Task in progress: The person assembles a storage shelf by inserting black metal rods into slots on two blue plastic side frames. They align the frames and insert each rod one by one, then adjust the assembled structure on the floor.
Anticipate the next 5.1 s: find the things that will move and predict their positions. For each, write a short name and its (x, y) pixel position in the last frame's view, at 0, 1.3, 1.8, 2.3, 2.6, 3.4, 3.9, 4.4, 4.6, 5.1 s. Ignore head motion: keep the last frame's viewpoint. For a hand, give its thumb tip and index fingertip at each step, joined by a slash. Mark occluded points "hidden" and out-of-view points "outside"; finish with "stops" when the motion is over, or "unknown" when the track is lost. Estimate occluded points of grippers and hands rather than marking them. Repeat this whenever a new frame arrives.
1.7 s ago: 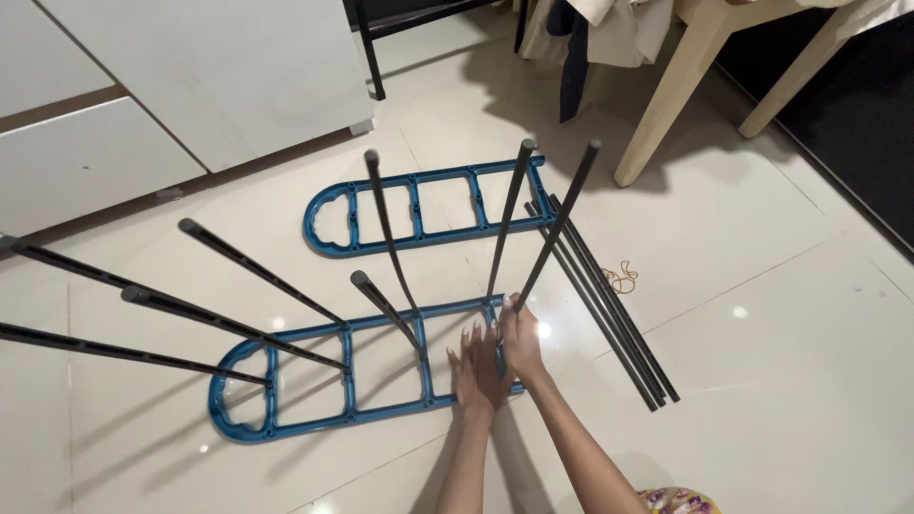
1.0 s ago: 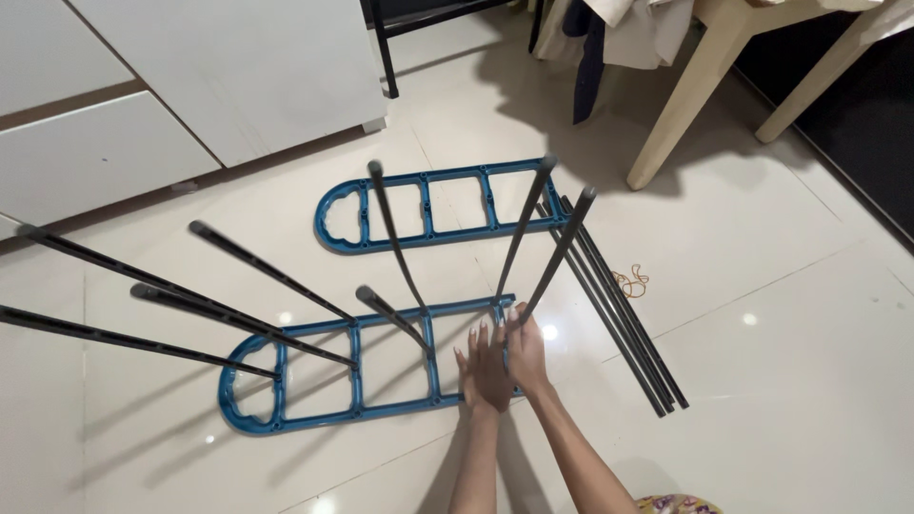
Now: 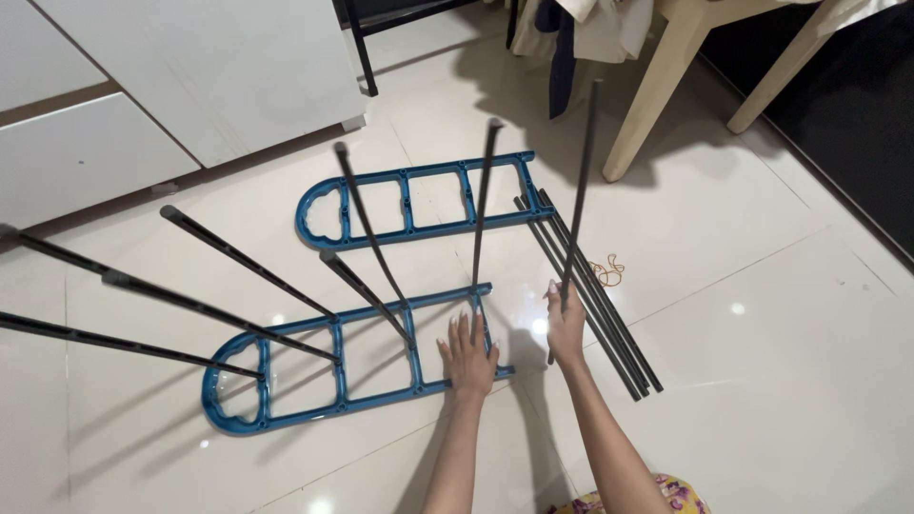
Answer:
black metal rod: (368, 298) (368, 298) (404, 287) (432, 270) (422, 260) (480, 234) (486, 320) (400, 237) (489, 321) (489, 230)
left hand: (497, 345)/(477, 312) (489, 343)/(491, 329) (419, 357)/(398, 331) (430, 359)/(412, 328) (432, 360)/(413, 325) (437, 357)/(414, 322) (437, 361)/(420, 325) (436, 359)/(422, 335) (436, 358)/(420, 322) (434, 357)/(422, 322)
right hand: (553, 283)/(547, 296) (509, 319)/(509, 313) (408, 327)/(405, 324) (416, 317)/(415, 331) (413, 315)/(414, 333) (432, 300)/(431, 325) (428, 328)/(423, 339) (406, 312)/(410, 329) (429, 326)/(422, 337) (440, 293)/(437, 321)

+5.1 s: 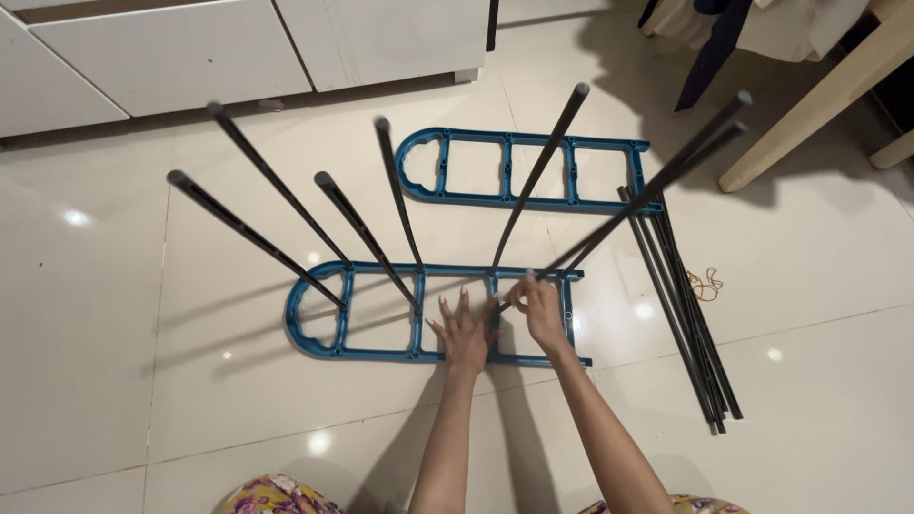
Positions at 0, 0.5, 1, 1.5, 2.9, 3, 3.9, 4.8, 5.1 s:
black metal rod: (621, 217) (600, 352) (572, 237) (611, 296) (582, 224) (601, 243) (663, 226) (698, 314) (708, 308)
left hand: (497, 334)/(492, 295) (503, 333)/(493, 294) (500, 326)/(487, 295) (499, 323)/(486, 292) (500, 323)/(487, 291) (500, 321)/(489, 287) (556, 318)/(553, 291) (615, 344)/(618, 316) (494, 313)/(490, 292)
right hand: (530, 271)/(518, 299) (512, 309)/(497, 313) (505, 285)/(496, 300) (513, 294)/(503, 311) (515, 261)/(501, 296) (519, 257)/(506, 294) (594, 287)/(596, 289) (670, 343)/(685, 320) (563, 318)/(565, 299)

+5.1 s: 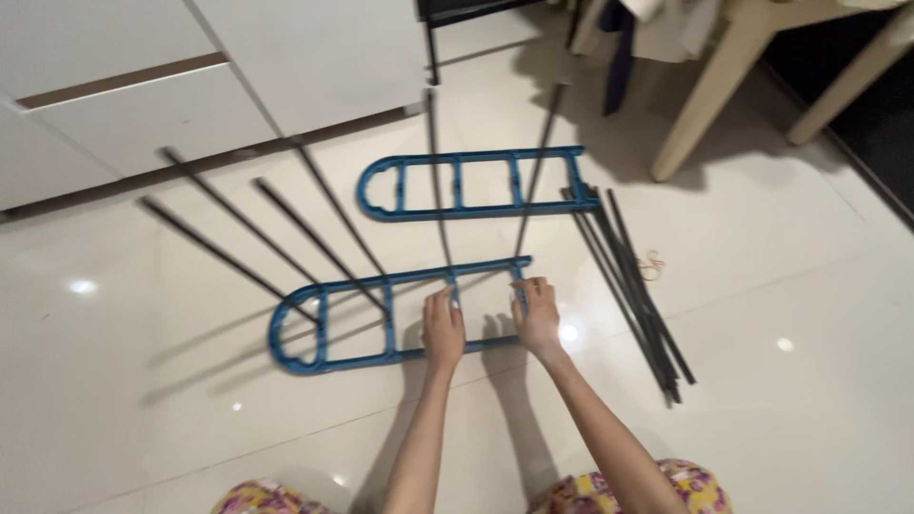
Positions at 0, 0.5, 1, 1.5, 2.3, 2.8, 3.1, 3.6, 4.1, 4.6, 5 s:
blue plastic side frame with rods: (404, 317) (404, 317) (422, 313) (443, 304) (441, 305) (437, 308) (435, 306) (431, 307) (433, 309) (439, 304) (425, 311)
black metal rod: (323, 247) (323, 247) (326, 247) (392, 220) (412, 204) (438, 184) (420, 201) (405, 217) (418, 203) (466, 100) (460, 142)
left hand: (455, 306)/(449, 287) (380, 328)/(369, 301) (395, 307)/(400, 299) (424, 294)/(426, 287) (430, 291)/(433, 285) (439, 287)/(438, 280) (436, 289)/(434, 282) (430, 287)/(434, 287) (436, 288)/(440, 292) (462, 211)/(461, 210) (443, 252)/(440, 252)
right hand: (515, 301)/(515, 285) (397, 313)/(389, 290) (431, 359)/(427, 327) (457, 344)/(463, 300) (442, 339)/(443, 308) (442, 337)/(443, 311) (441, 334)/(443, 308) (439, 335)/(440, 308) (442, 337)/(440, 314) (447, 332)/(446, 309) (485, 263)/(474, 250)

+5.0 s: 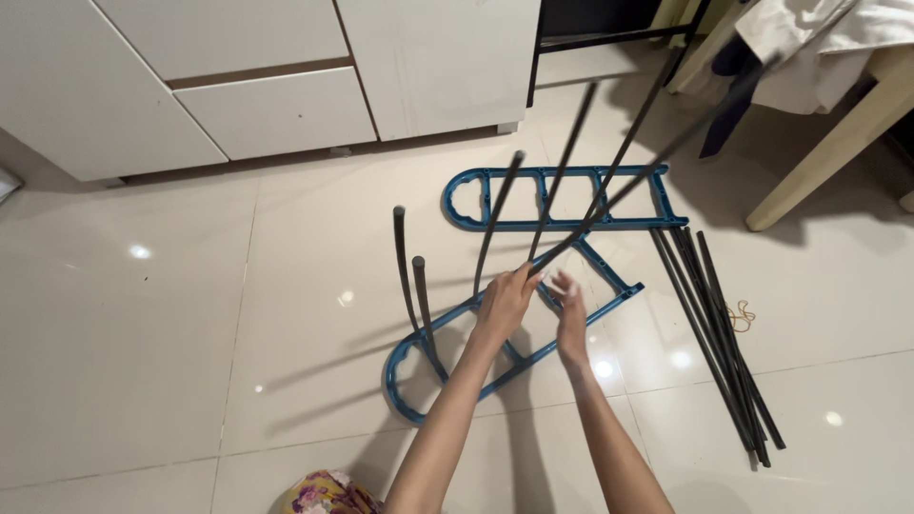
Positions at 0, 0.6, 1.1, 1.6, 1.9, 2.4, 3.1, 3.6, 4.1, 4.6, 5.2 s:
blue plastic side frame with rods: (507, 331) (507, 331) (507, 331) (507, 331) (507, 331) (506, 311) (523, 299) (519, 299) (523, 301) (521, 302) (529, 310)
black metal rod: (643, 174) (738, 250) (719, 343) hidden hidden hidden hidden hidden hidden hidden hidden
black metal rod: (426, 310) (426, 310) (426, 310) (426, 310) (435, 311) (477, 235) (439, 228) (435, 202) (467, 289) (438, 180) (511, 225)
left hand: (540, 272)/(533, 271) (643, 345)/(641, 333) (635, 358)/(634, 343) (523, 360)/(520, 347) (457, 375)/(456, 369) (472, 382)/(437, 336) (480, 365)/(447, 320) (478, 363)/(443, 319) (478, 363)/(449, 319) (480, 362)/(445, 319) (501, 345)/(489, 305)
right hand: (573, 289)/(559, 274) (683, 294)/(690, 276) (723, 360)/(723, 338) (570, 331)/(570, 312) (485, 355)/(482, 335) (447, 332)/(447, 327) (451, 300)/(448, 305) (449, 284)/(447, 292) (457, 314)/(455, 322) (466, 236)/(459, 255) (501, 297)/(497, 293)

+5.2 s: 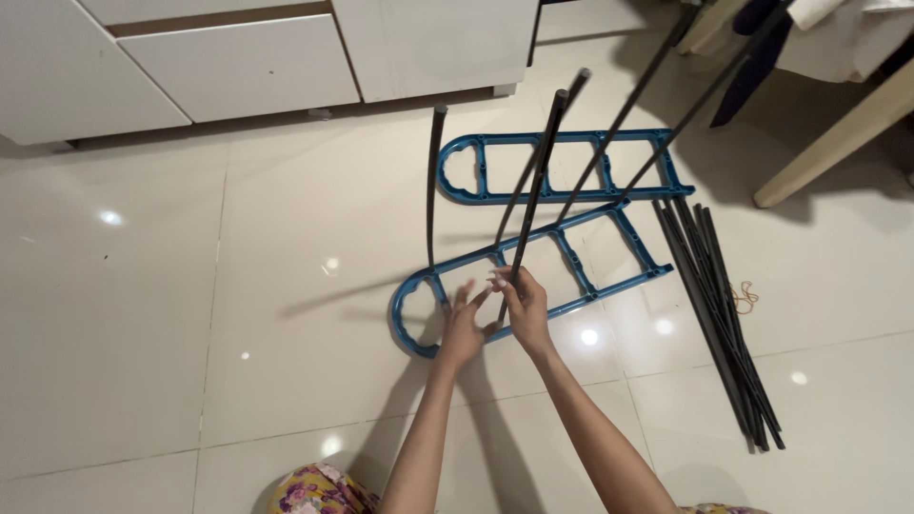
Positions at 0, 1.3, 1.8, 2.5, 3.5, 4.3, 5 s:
blue plastic side frame with rods: (528, 281) (528, 281) (528, 281) (488, 289) (385, 286) (370, 277) (380, 280)
black metal rod: (531, 207) (729, 336) hidden hidden hidden hidden hidden
left hand: (497, 328)/(486, 286) (689, 343)/(691, 324) (563, 325)/(573, 308) (491, 318)/(499, 307) (402, 280)/(350, 260) (364, 282)/(349, 232) (375, 278)/(368, 236)
right hand: (500, 279)/(495, 274) (730, 364)/(734, 351) (659, 344)/(663, 321) (558, 327)/(570, 313) (514, 323)/(511, 315) (588, 321)/(592, 303) (498, 349)/(506, 315)

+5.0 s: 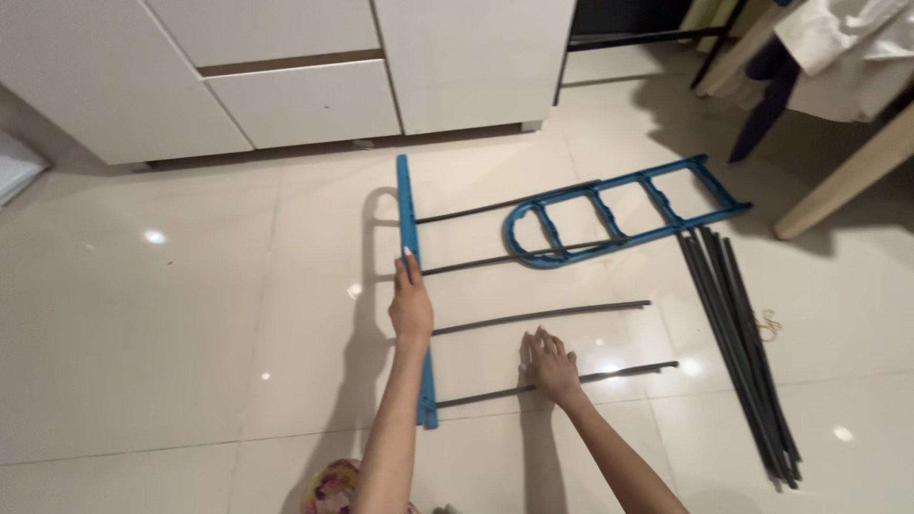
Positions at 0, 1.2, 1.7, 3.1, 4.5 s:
blue plastic side frame with rods: (416, 293) (413, 274) stops
blue plastic side frame: (623, 213) (634, 202) (627, 211) (727, 282) (704, 293)
left hand: (410, 292)/(405, 253) (599, 275)/(594, 263) (599, 261)/(602, 251) (614, 296)/(630, 286) (549, 291)/(556, 285)
right hand: (524, 366)/(531, 333) (645, 352)/(661, 327) (638, 353)/(654, 329) (773, 271)/(816, 245) (743, 305)/(756, 316)

